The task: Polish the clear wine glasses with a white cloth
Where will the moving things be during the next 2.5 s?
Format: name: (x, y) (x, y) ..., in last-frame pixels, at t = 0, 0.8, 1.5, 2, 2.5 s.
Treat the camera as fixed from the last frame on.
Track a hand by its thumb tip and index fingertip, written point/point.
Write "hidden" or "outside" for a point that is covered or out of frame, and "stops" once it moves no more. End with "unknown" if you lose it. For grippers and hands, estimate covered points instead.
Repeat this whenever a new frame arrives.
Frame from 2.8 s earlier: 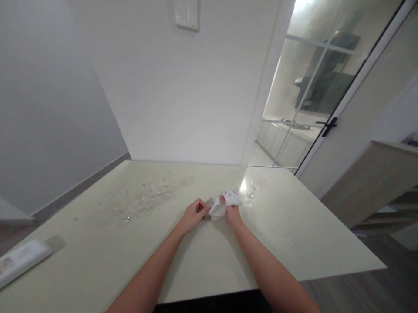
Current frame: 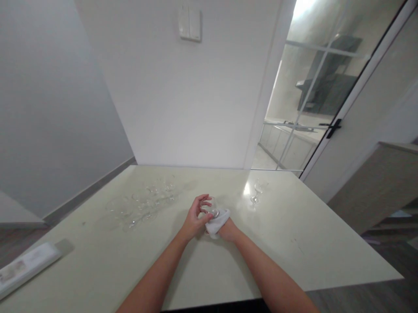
white cloth: (217, 223) (217, 223) (217, 223) (218, 223) (222, 211)
clear wine glass: (213, 211) (210, 210) (211, 209) (211, 209) (198, 203)
left hand: (213, 213)/(208, 197) (210, 210)/(208, 197) (211, 211)/(210, 199) (211, 211)/(211, 199) (192, 196)/(191, 190)
right hand: (201, 228)/(202, 225) (207, 222)/(204, 220) (207, 223)/(205, 224) (206, 223)/(205, 224) (218, 203)/(214, 202)

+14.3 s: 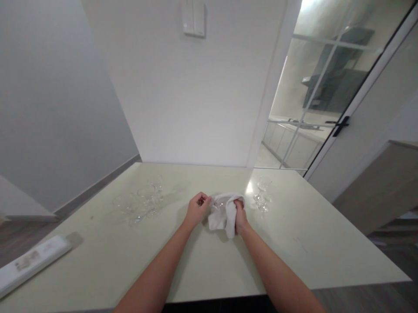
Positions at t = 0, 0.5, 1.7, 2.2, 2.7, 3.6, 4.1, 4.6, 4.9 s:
white cloth: (225, 215) hidden (220, 213) (226, 207) (223, 209) (218, 213) (222, 201) (231, 198) (216, 213)
left hand: (211, 198)/(207, 204) (213, 200)/(207, 206) (202, 192)/(200, 203) (203, 192)/(201, 204) (208, 195)/(204, 206) (202, 193)/(201, 204) (209, 195)/(206, 204) (216, 200)/(216, 202) (211, 198)/(212, 196)

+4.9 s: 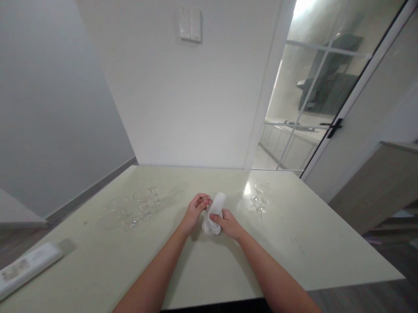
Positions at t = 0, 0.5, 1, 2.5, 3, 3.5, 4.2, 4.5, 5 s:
white cloth: (213, 216) (217, 221) (216, 217) hidden (216, 225) (213, 214) (212, 216) stops
clear wine glass: (209, 206) (209, 203) (197, 198) (200, 199) (204, 196) (267, 211) (269, 216) stops
left hand: (208, 200)/(209, 199) (208, 203)/(212, 195) (189, 192)/(195, 187) (206, 199)/(197, 185) (214, 201)/(200, 187) (275, 222)/(268, 203) (279, 236)/(263, 227) (287, 243)/(269, 242) (286, 240)/(270, 237)
right hand: (210, 217)/(209, 215) (211, 218)/(209, 217) (225, 199)/(215, 202) unknown

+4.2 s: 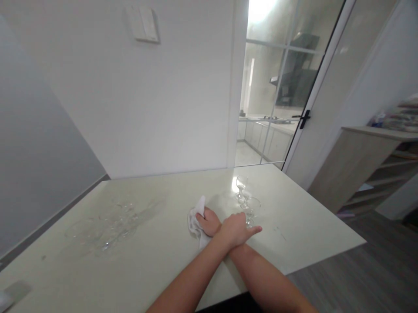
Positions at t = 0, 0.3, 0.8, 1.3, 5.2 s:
white cloth: (197, 223) (197, 223) (196, 224) (204, 217) hidden
left hand: (261, 230)/(247, 224) (269, 235)/(254, 237) (268, 233)/(255, 231) (212, 205)/(208, 197) (194, 202)/(196, 204)

